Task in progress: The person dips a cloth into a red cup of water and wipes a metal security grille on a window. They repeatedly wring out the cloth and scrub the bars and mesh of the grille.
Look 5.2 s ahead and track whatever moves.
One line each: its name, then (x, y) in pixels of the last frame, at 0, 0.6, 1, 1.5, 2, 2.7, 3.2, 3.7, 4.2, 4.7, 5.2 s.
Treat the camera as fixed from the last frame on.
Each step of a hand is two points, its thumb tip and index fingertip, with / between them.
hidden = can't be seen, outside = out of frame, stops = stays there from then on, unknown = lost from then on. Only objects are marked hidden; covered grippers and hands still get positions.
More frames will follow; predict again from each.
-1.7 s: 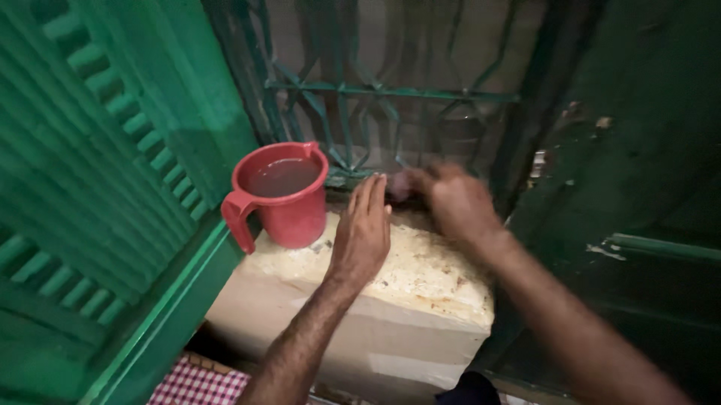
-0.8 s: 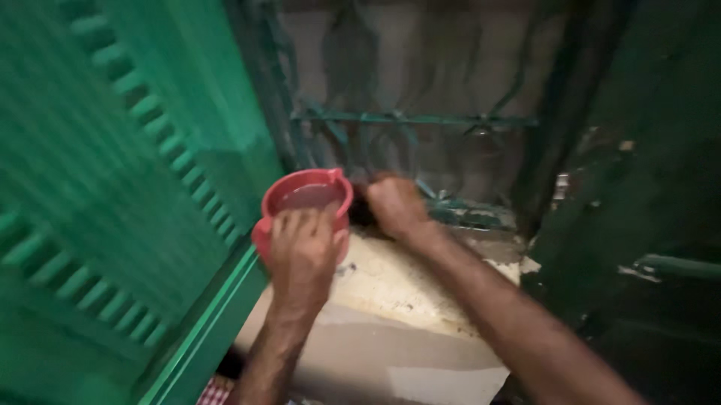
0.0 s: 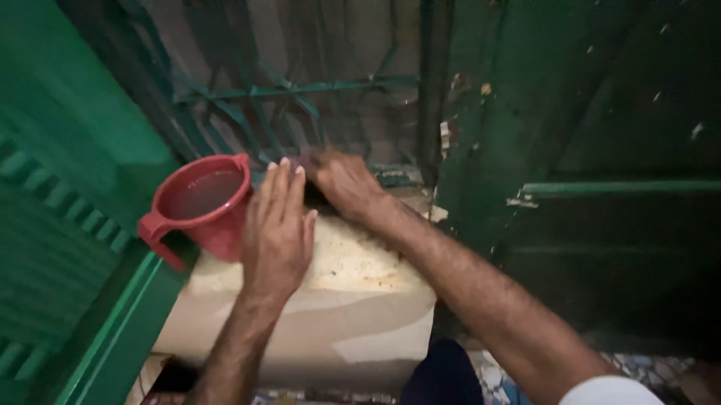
purple cleaning cloth: (309, 169) (373, 157) (354, 165) (341, 167) (307, 71) (294, 2) outside outside outside outside outside
left hand: (310, 214)/(293, 173) (343, 192)/(316, 151) (340, 162)/(320, 139) (329, 165)/(323, 144) (309, 150)/(286, 116) (317, 143)/(286, 110) (317, 142)/(286, 109) (315, 143)/(285, 112) (315, 143)/(286, 112) (318, 143)/(291, 112) (328, 138)/(297, 101)
right hand: (318, 185)/(313, 173) (401, 162)/(390, 151) (373, 164)/(362, 147) (337, 185)/(332, 130) (329, 103)/(306, 63) (310, 43)/outside (299, 35)/outside (313, 22)/outside outside outside (333, 14)/outside

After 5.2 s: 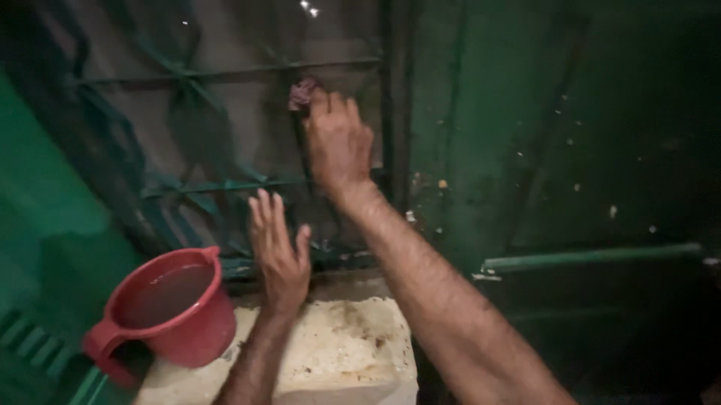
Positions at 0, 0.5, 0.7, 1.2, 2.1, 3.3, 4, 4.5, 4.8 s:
purple cleaning cloth: (304, 97) (306, 114) (309, 144) (306, 131) (334, 108) (331, 141) (341, 78) (332, 65) (338, 136)
left hand: (306, 224)/(276, 194) (308, 197)/(278, 162) (301, 196)/(272, 164) (293, 193)/(265, 160) (291, 192)/(262, 158) stops
right hand: (308, 122)/(317, 96) (319, 146)/(322, 107) (324, 173)/(320, 143) (327, 155)/(320, 120) (356, 146)/(338, 97) (363, 158)/(343, 117) (368, 123)/(342, 87) (355, 114)/(322, 76) (363, 176)/(344, 134)

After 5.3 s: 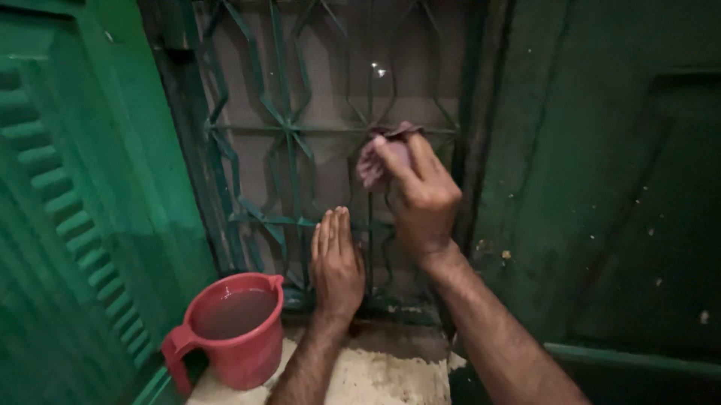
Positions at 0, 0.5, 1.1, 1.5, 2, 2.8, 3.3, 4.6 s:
purple cleaning cloth: (384, 155) (375, 191) (383, 222) (391, 288) (408, 298) (377, 229) (385, 241) (405, 290)
left hand: (355, 243)/(341, 208) (358, 246)/(342, 209) (357, 249)/(341, 212) (386, 288)/(379, 266) (364, 282)/(369, 261) (391, 250)/(377, 220) (391, 255)/(387, 229) (403, 268)/(394, 237)
right hand: (398, 166)/(383, 138) (371, 212)/(375, 185) (389, 239)/(380, 215) (404, 283)/(402, 269) (410, 289)/(416, 290) (423, 190)/(426, 173) (432, 160)/(452, 156) (442, 146)/(468, 162)

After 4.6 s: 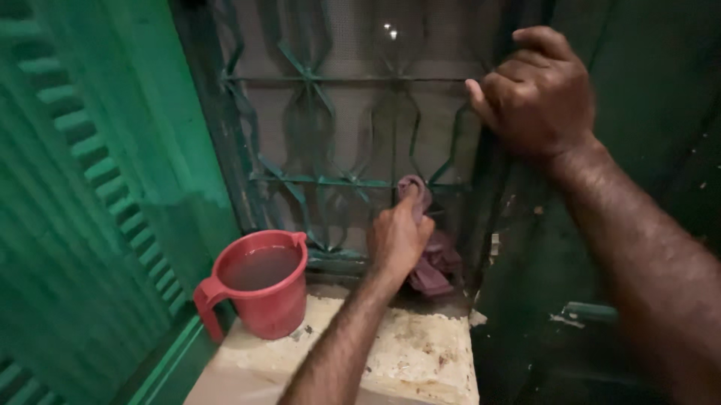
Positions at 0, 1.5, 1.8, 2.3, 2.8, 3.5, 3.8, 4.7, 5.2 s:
purple cleaning cloth: (428, 242) (457, 228) (424, 208) (422, 196) (415, 145) (447, 244) (451, 254) (434, 219) (437, 256)
left hand: (426, 220)/(416, 189) (457, 229)/(457, 187) (419, 226)/(420, 200) (427, 203)/(418, 175) (410, 173)/(412, 140) (426, 209)/(425, 203) (435, 225)/(441, 230) (418, 237)/(423, 203) (420, 272)/(426, 245)

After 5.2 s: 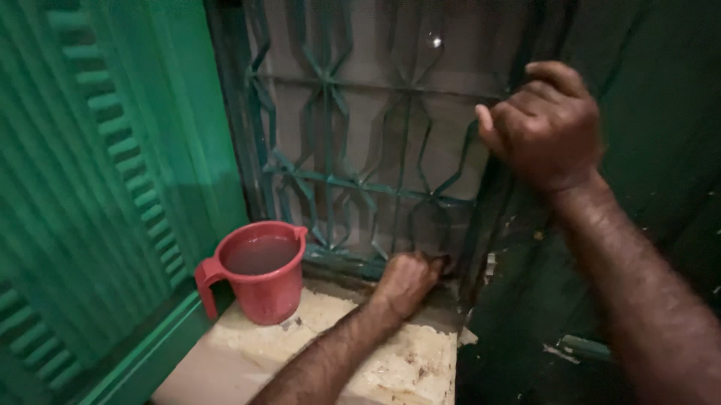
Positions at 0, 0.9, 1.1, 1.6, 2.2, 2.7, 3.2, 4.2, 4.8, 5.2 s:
purple cleaning cloth: (437, 268) (449, 279) (453, 259) (460, 261) (417, 226) (426, 243) (422, 246) (413, 259) (412, 265) (423, 249)
left hand: (418, 282)/(428, 256) (447, 275)/(445, 264) (459, 257)/(462, 237) (462, 256)/(464, 236) (424, 215)/(414, 210) (419, 220)/(413, 217) (420, 230)/(409, 224) (404, 275)/(407, 263) (400, 276)/(397, 265) (422, 236)/(411, 229)
right hand: (482, 106)/(512, 123) (459, 149)/(491, 152) (455, 146)/(490, 157) (456, 142)/(488, 152) (469, 139)/(501, 151) (468, 140)/(502, 155) (468, 137)/(501, 152) (477, 135)/(511, 155) stops

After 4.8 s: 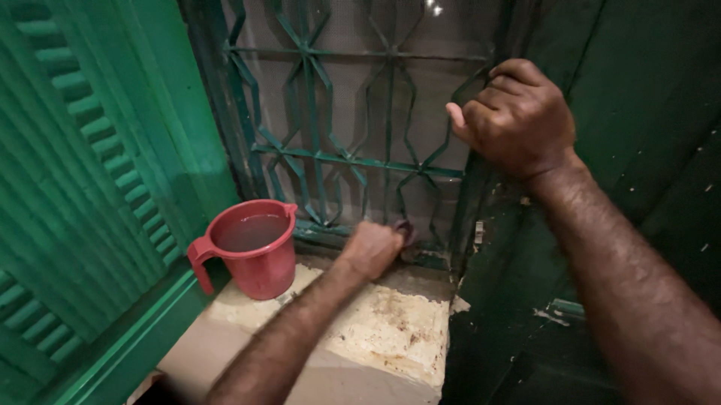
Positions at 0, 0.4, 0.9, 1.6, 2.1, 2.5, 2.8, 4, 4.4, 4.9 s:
purple cleaning cloth: (403, 236) (413, 220) (388, 204) (390, 214) (395, 230) (388, 234) (373, 207) (383, 221) (375, 213) (384, 212)
left hand: (392, 248)/(389, 237) (410, 207)/(399, 201) (385, 180)/(376, 192) (393, 191)/(382, 197) (391, 213)/(380, 213) (383, 215)/(373, 218) (363, 179)/(358, 194) (374, 201)/(364, 207) (369, 203)/(357, 203) (376, 195)/(371, 204)
right hand: (454, 102)/(486, 119) (456, 105)/(488, 122) (455, 105)/(488, 121) (451, 105)/(487, 125) (454, 99)/(484, 117) (454, 102)/(487, 118) (457, 105)/(489, 121) (456, 106)/(488, 125) (442, 120)/(474, 118) (440, 182)/(394, 148)

